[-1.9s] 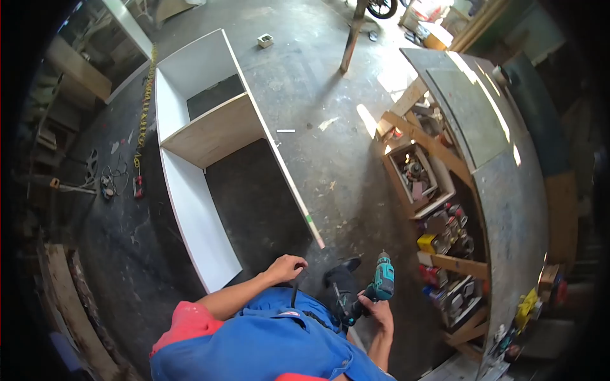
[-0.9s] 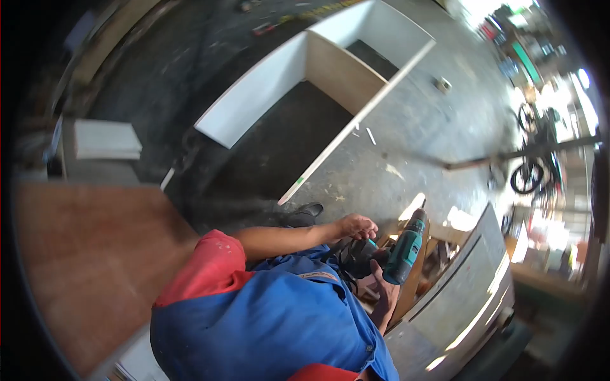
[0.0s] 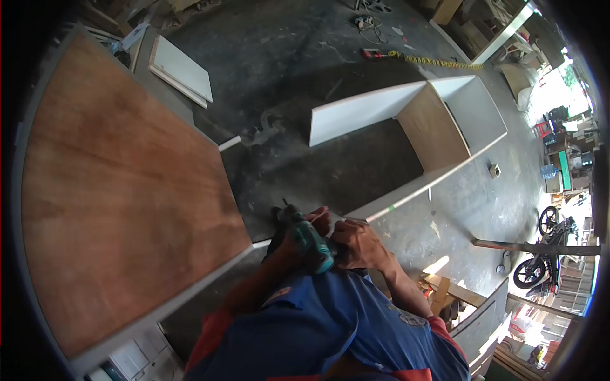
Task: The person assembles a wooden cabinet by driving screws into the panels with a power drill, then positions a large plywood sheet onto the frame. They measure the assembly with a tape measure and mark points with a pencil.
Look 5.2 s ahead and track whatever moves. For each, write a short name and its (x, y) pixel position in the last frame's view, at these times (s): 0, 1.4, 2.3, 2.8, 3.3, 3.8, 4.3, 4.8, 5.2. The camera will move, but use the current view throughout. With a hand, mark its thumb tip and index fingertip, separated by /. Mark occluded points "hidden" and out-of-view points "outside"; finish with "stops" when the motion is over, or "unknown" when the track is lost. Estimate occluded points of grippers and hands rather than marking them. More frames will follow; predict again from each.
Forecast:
teal cordless drill: (311, 243) (262, 4) (340, 30) (251, 53) (230, 68) (207, 87) hidden hidden hidden
small black screw pouch: (278, 215) outside (319, 11) (333, 10) (324, 27) (300, 68) (298, 159) hidden hidden
left hand: (311, 214)/(329, 208) outside (327, 8)/(325, 14) (339, 15)/(336, 15) (325, 35)/(325, 37) (298, 72)/(298, 71) (295, 177)/(298, 174) (290, 232)/(291, 231) (291, 242)/(293, 247)
right hand: (337, 258)/(333, 238) (275, 8)/(281, 4) (334, 31)/(348, 33) (257, 46)/(250, 49) (246, 35)/(245, 34) (213, 85)/(212, 83) (219, 120)/(218, 117) (234, 170)/(231, 166) (251, 170)/(248, 166)

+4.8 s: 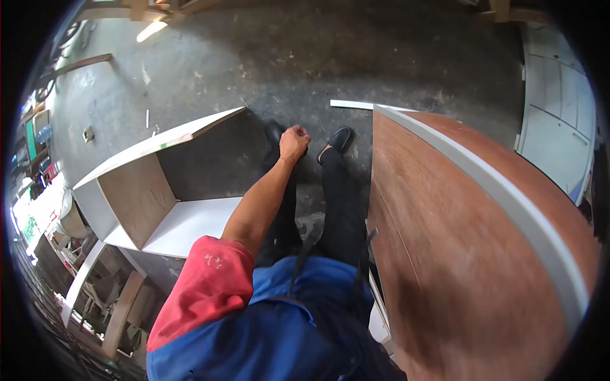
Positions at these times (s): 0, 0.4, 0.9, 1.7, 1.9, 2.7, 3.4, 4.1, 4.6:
teal cordless drill: hidden hidden hidden outside outside (47, 104) (38, 128) (52, 132) (74, 122)
small black screw pouch: hidden hidden hidden (106, 105) (96, 96) (42, 166) (33, 170) (92, 132) (132, 119)
long dark screw: hidden hidden hidden hidden hidden (48, 155) (43, 173) (63, 159) (78, 148)
left hand: (307, 135)/(305, 134) (319, 96)/(320, 89) (315, 101)/(314, 102) (113, 75)/(120, 72) (100, 78)/(106, 74) (49, 163)/(51, 158) (41, 172)/(42, 166) (97, 133)/(101, 129) (137, 110)/(139, 115)
right hand: (347, 240)/(349, 244) (329, 227)/(331, 232) (331, 219)/(334, 224) outside outside (49, 108)/(51, 102) (41, 133)/(42, 128) (56, 137)/(59, 136) (77, 124)/(80, 124)

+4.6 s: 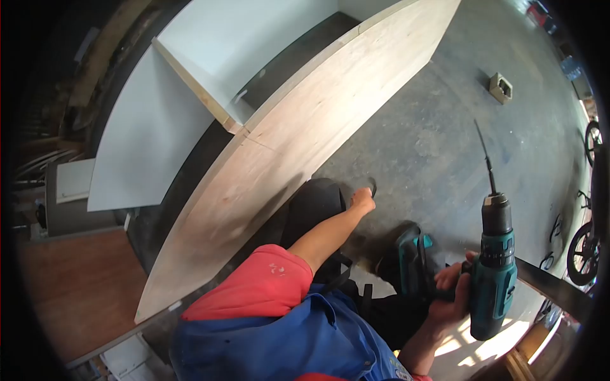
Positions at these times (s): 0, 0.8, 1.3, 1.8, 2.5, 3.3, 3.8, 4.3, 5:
teal cordless drill: (488, 274) (474, 330) (398, 283) (365, 248) (353, 242) (359, 241) stops
long dark screw: (480, 138) (554, 202) (319, 134) (267, 147) (260, 148) (261, 148) (264, 149) (286, 157) (293, 167)
left hand: (373, 205)/(369, 194) (501, 86)/(488, 71) (249, 255)/(271, 239) (272, 158)/(292, 149) (265, 150)/(284, 134) (260, 148)/(285, 141) (258, 151)/(282, 153) (168, 180)/(167, 156) (229, 124)/(239, 119)
right hand: (465, 272)/(469, 248) (458, 319)/(468, 290) (360, 285)/(364, 257) (354, 254)/(358, 245) (338, 246)/(343, 243) (344, 246)/(348, 236) (342, 242)/(350, 230) (346, 241)/(353, 233) (345, 236)/(355, 233)

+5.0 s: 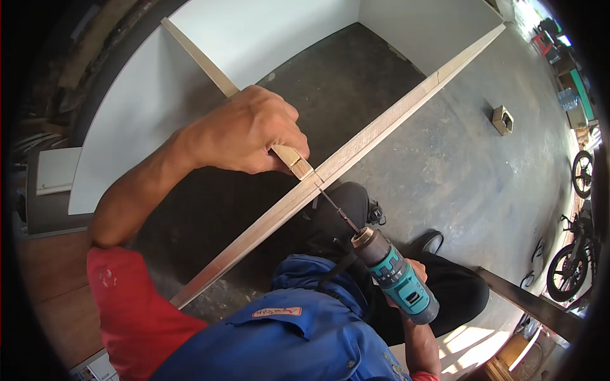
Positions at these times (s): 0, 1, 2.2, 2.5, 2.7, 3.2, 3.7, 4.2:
teal cordless drill: (396, 276) (399, 275) (389, 271) (387, 267) (387, 266) (385, 265) (383, 264) (393, 267)
long dark screw: (328, 199) (335, 198) (325, 196) (319, 188) (317, 187) (317, 188) hidden hidden
left hand: (281, 152)/(296, 149) (301, 195)/(308, 163) (302, 195)/(306, 161) (299, 195)/(310, 160) (272, 182)/(318, 131) (283, 150)/(289, 141) (275, 145)/(287, 139) (284, 151)/(284, 142)
right hand: (380, 273)/(390, 270) (383, 270)/(393, 268) (372, 266)/(382, 252) (374, 262)/(385, 252) (378, 266)/(384, 250) (376, 261)/(383, 249) (371, 264)/(381, 242) (379, 257)/(393, 252)

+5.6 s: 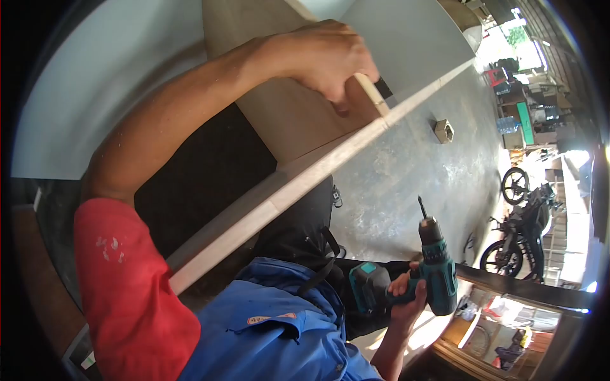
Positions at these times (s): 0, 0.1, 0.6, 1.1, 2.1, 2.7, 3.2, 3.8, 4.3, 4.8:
teal cordless drill: (431, 271) (428, 260) (388, 214) (370, 211) (381, 221) (373, 234) (389, 234) (387, 233) (386, 234) (397, 232)
long dark screw: hidden hidden hidden hidden (324, 142) (310, 151) (327, 154) (325, 158) (323, 160) (337, 159)
left hand: (337, 103)/(345, 82) (345, 95)/(358, 75) (354, 128)/(375, 69) (360, 132)/(379, 81) (360, 137)/(364, 96) (363, 135)/(362, 96) (364, 136)/(362, 99) (363, 138)/(361, 101) (363, 137)/(359, 106) (368, 138)/(360, 107)
right hand: (424, 278)/(413, 260) (416, 266)/(408, 248) (370, 229)/(372, 218) (363, 219)/(364, 212) (361, 237)/(369, 223) (360, 238)/(360, 232) (367, 245)/(380, 228) (365, 245)/(379, 226) (369, 240)/(375, 230) (386, 224)/(391, 206)

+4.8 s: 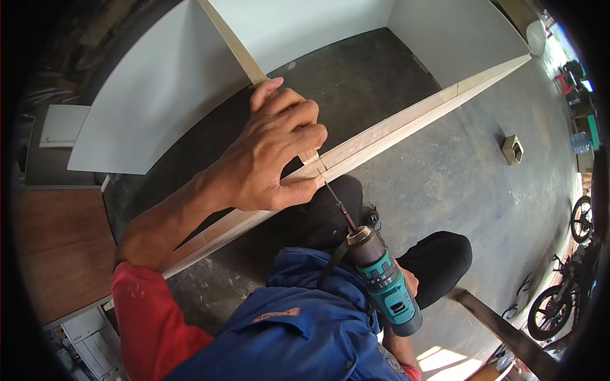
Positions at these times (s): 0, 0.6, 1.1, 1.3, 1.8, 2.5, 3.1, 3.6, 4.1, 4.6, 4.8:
teal cordless drill: (385, 280) (385, 279) (378, 273) (375, 270) (371, 265) (371, 260) (492, 331) (434, 296) hidden hidden hidden
long dark screw: (331, 191) (334, 193) (321, 185) (318, 183) (314, 178) hidden hidden hidden hidden hidden hidden
left hand: (313, 183)/(306, 147) (313, 183)/(306, 147) (307, 184)/(304, 147) (307, 184)/(303, 148) (311, 182)/(303, 146) (308, 179)/(306, 144) (314, 153)/(310, 144) (204, 250)/(199, 211) (202, 256)/(210, 224) stops
right hand: (376, 268)/(386, 250) (372, 274)/(383, 261) (366, 268)/(378, 252) (368, 261)/(379, 255) (367, 263)/(377, 244) (364, 258)/(378, 239) (492, 330)/(491, 315) (431, 283)/(428, 286) (414, 264)/(414, 265) (496, 195)/(503, 188) (463, 214)/(479, 168)

